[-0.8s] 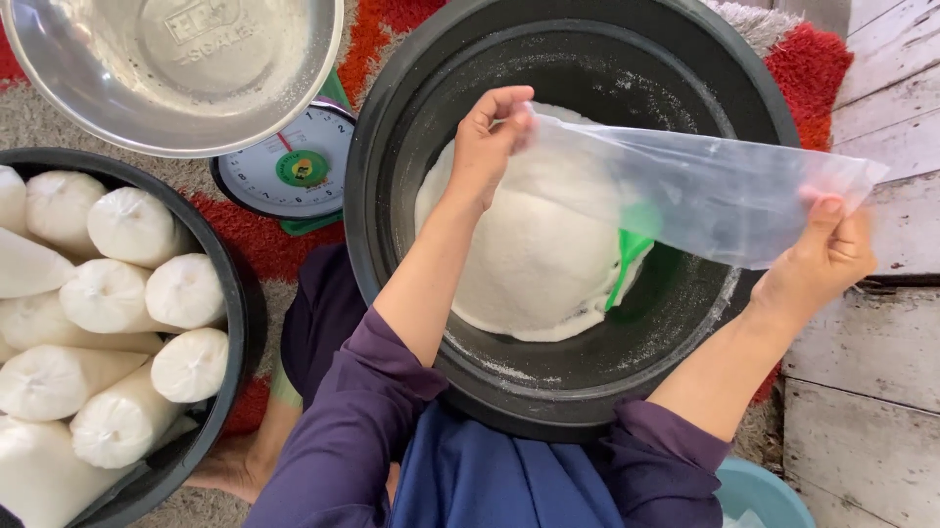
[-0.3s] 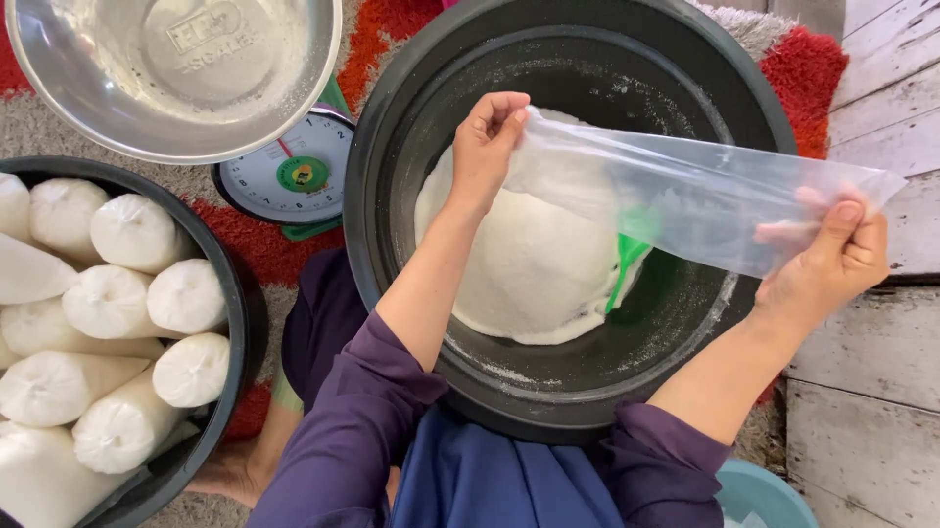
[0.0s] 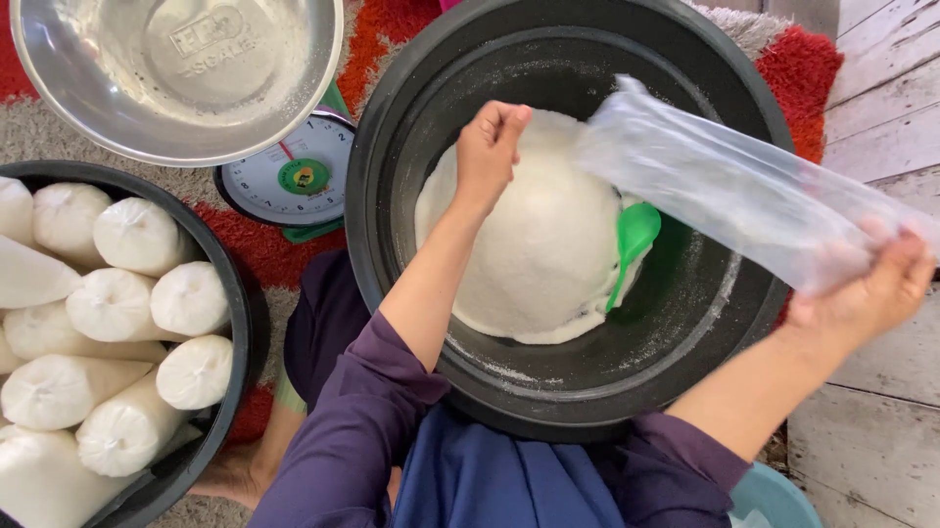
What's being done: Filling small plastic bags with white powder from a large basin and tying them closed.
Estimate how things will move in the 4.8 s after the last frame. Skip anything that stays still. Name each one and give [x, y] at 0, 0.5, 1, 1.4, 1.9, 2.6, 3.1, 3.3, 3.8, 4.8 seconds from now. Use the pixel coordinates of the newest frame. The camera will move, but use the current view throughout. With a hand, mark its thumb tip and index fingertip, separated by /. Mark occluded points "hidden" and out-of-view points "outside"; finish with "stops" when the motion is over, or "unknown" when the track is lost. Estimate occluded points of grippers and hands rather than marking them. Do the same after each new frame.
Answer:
clear empty plastic bag: [749, 188] [814, 286] hidden hidden hidden hidden hidden hidden hidden hidden
green plastic scoop: [633, 242] [633, 242] [633, 242] [634, 237] [599, 186] [507, 235] [550, 213] [576, 211] [647, 217] [607, 231]
left hand: [524, 113]/[527, 129] [543, 151]/[536, 121] [536, 144]/[533, 116] [532, 144]/[530, 119] [533, 140]/[534, 116] [524, 143]/[531, 119] [522, 146]/[532, 121] [525, 146]/[533, 119] [528, 148]/[538, 123] [551, 165]/[574, 171]
right hand: [911, 241]/[915, 231] [802, 388]/[804, 382] [789, 254]/[796, 251] [620, 267]/[631, 279] [615, 220]/[611, 224] [528, 250]/[528, 266] [573, 236]/[568, 254] [595, 233]/[589, 250] [665, 237]/[650, 246] [599, 182]/[600, 162]

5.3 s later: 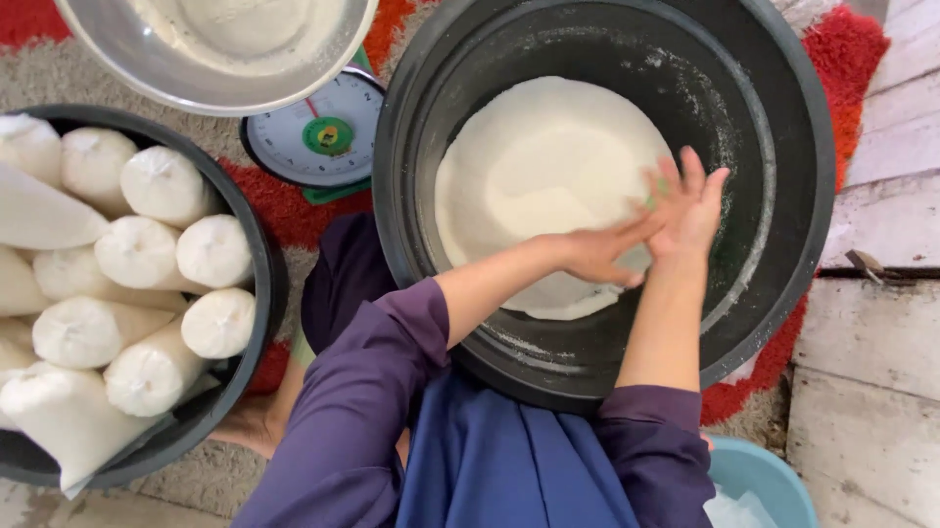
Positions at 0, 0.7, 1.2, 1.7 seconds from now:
tapered bag of white powder: [37, 211] [37, 211] [27, 193] [11, 199]
left hand: [637, 280]/[656, 216] [383, 227]/[390, 218] [17, 141]/outside [30, 181]/outside
right hand: [731, 170]/[691, 151] [608, 195]/[642, 154] [605, 202]/[636, 162] [614, 199]/[638, 165]

